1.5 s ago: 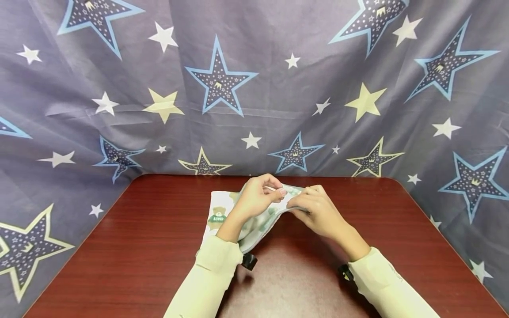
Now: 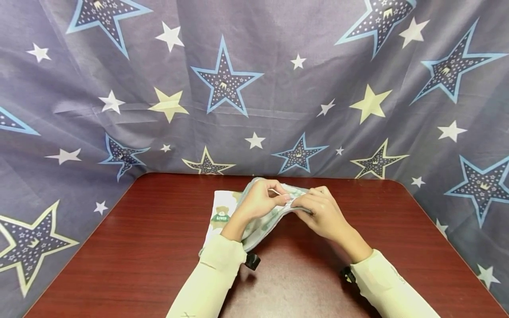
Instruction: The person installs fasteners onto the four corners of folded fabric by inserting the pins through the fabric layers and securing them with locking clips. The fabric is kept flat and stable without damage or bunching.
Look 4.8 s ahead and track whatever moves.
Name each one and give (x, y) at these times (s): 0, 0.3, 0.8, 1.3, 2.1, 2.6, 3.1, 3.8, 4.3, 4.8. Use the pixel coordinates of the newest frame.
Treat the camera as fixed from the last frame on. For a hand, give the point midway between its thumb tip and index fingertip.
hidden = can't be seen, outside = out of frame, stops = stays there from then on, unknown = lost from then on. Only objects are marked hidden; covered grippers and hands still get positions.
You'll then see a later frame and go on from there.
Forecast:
small light blue fastener: (287, 198) (291, 201) hidden hidden (303, 245) stops
left hand: (281, 197) (281, 201) (280, 221) (288, 249) (247, 213) (234, 201) (239, 199) (245, 198) (251, 197) (255, 197)
right hand: (286, 208) (288, 208) (292, 215) (311, 244) (293, 229) (267, 187) (266, 186) (265, 186) (271, 187) (290, 191)

